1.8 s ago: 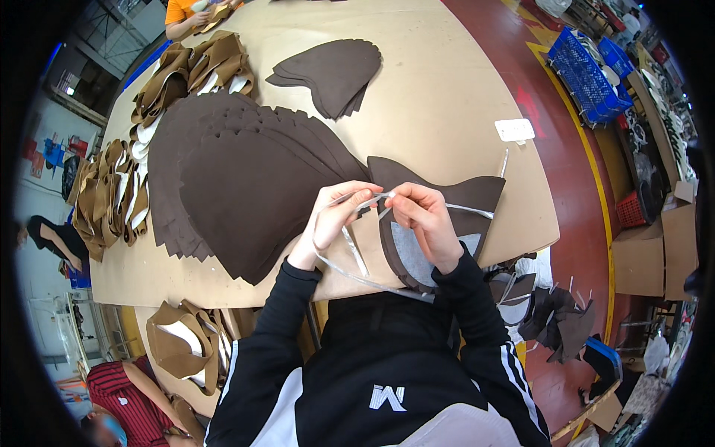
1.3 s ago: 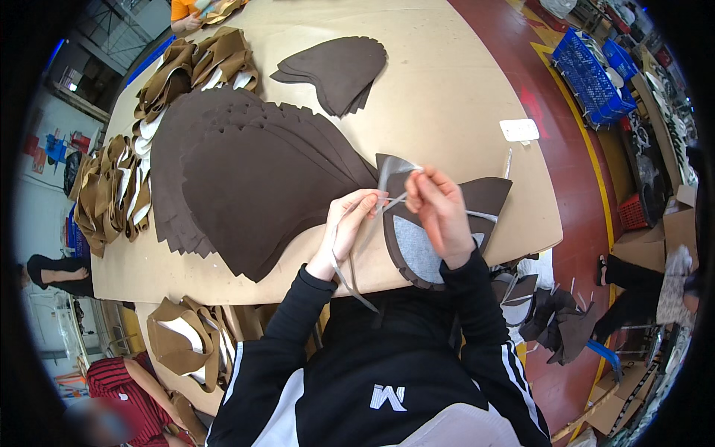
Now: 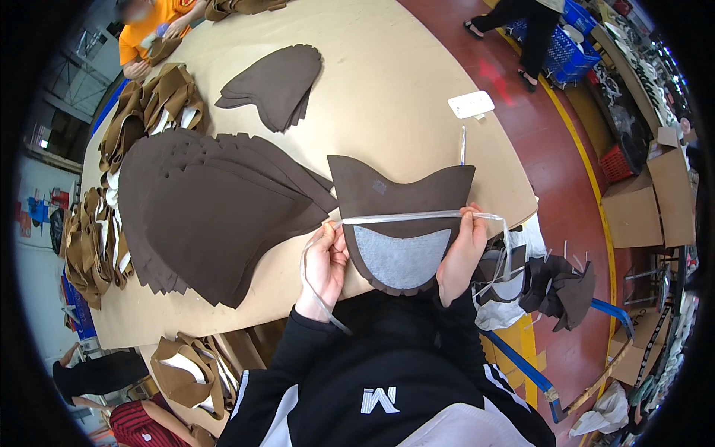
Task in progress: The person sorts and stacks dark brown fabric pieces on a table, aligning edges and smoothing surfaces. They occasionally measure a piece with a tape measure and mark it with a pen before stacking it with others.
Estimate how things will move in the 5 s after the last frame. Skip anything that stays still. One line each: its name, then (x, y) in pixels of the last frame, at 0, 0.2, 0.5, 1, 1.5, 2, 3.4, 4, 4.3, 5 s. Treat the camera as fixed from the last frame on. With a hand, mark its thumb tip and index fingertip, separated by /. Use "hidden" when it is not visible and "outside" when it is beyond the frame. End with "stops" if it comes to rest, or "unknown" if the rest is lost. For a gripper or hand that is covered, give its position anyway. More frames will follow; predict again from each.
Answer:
light grey tying strip: (400, 217) (402, 222) (402, 233) (398, 232) (409, 233) (420, 232) (421, 239) (437, 236) (431, 238) (421, 239)
left hand: (325, 223)/(340, 219) (321, 230)/(334, 225) (320, 229)/(332, 221) (323, 205)/(330, 221) (407, 217)/(420, 210) (416, 211)/(419, 214) (411, 214)/(413, 210) (434, 224)/(439, 225) (436, 233)/(436, 236) (419, 236)/(420, 230)
right hand: (470, 212)/(460, 209) (482, 215)/(470, 206) (492, 211)/(480, 204) (477, 219)/(466, 225) (436, 223)/(432, 225) (428, 233)/(429, 213) (436, 274)/(442, 287) (407, 266)/(414, 269) (463, 226)/(475, 209) (429, 237)/(434, 235)

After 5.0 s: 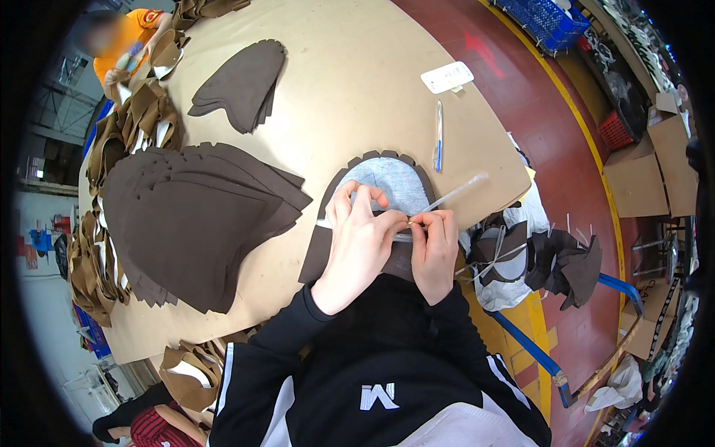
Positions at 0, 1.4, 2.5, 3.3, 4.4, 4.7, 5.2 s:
stack of dark brown fabric pieces with grey patch: (377, 217) (380, 222) (600, 292) (513, 235) (513, 235) (513, 235) (513, 228)
light grey tying strip: (407, 227) (402, 234) (612, 307) (521, 235) (521, 235) (521, 235) (515, 226)
left hand: (399, 226)/(399, 220) (343, 177)/(339, 158) (319, 201)/(329, 175) (205, 372)/(213, 375) (283, 327)/(286, 310) (345, 244)/(346, 241) (353, 237)/(354, 236)
right hand: (411, 225)/(416, 223) (435, 263)/(441, 262) (576, 340)/(581, 314) (533, 275)/(540, 260) (615, 273)/(609, 265) (506, 249)/(495, 252) (509, 245)/(503, 241)

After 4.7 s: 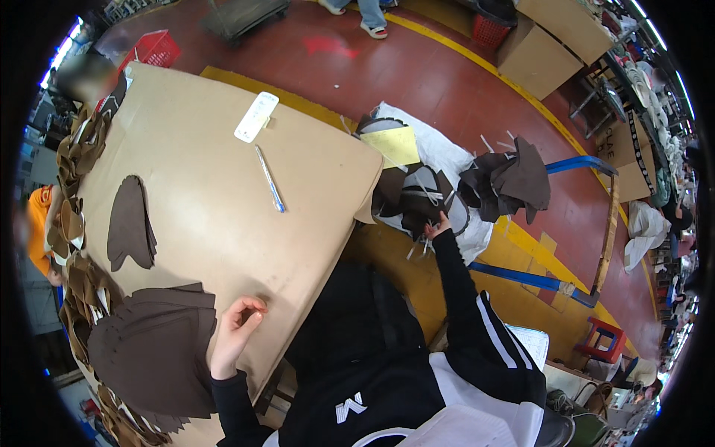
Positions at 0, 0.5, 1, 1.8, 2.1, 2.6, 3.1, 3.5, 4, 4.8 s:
stack of dark brown fabric pieces with grey patch: (426, 197) (428, 190) (441, 214) hidden hidden hidden (448, 218) stops
light grey tying strip: (428, 193) (429, 186) (447, 208) hidden hidden hidden (450, 219) stops
blue and clear pen: (270, 179) (270, 179) (270, 179) (270, 179) (259, 193) (290, 253) (529, 376) (488, 416) (486, 428) outside
left hand: (262, 311)/(262, 308) (267, 300)/(268, 298) (269, 304)/(270, 302) (197, 355)/(196, 343) (178, 421)/(175, 411) (259, 368)/(258, 349) (240, 304)/(261, 286) (236, 263)/(253, 257) (236, 261)/(246, 253) (240, 280)/(252, 274)
right hand: (447, 205)/(440, 213) (449, 198)/(442, 198) (477, 212)/(472, 213) (309, 136)/(284, 136) (279, 164)/(271, 165) (301, 213)/(286, 203) (531, 352)/(541, 343) (489, 412)/(505, 424) (485, 418)/(491, 426) (538, 433)/(542, 429)

